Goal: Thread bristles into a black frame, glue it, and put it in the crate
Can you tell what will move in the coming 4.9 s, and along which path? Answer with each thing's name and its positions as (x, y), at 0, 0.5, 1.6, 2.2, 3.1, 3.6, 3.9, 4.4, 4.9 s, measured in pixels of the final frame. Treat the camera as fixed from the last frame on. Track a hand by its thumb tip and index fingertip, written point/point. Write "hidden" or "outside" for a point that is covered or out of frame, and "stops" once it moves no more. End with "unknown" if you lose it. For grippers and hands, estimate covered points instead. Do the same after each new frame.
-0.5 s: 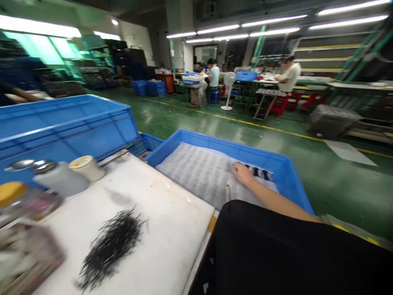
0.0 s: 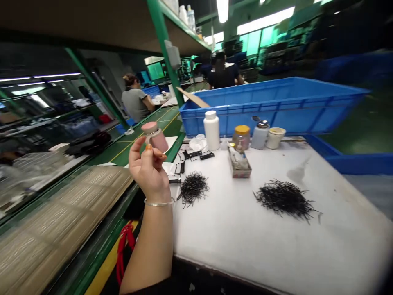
black plastic frame: (174, 179) (174, 178) (278, 161) (276, 162) (267, 168) (254, 173) (250, 176) (251, 178) (250, 179)
left hand: (155, 147)/(148, 138) (174, 185)/(175, 175) (267, 181)/(264, 165) (260, 199)/(264, 203) (258, 186)/(264, 189) (251, 182)/(255, 182) (251, 183)/(253, 183) stops

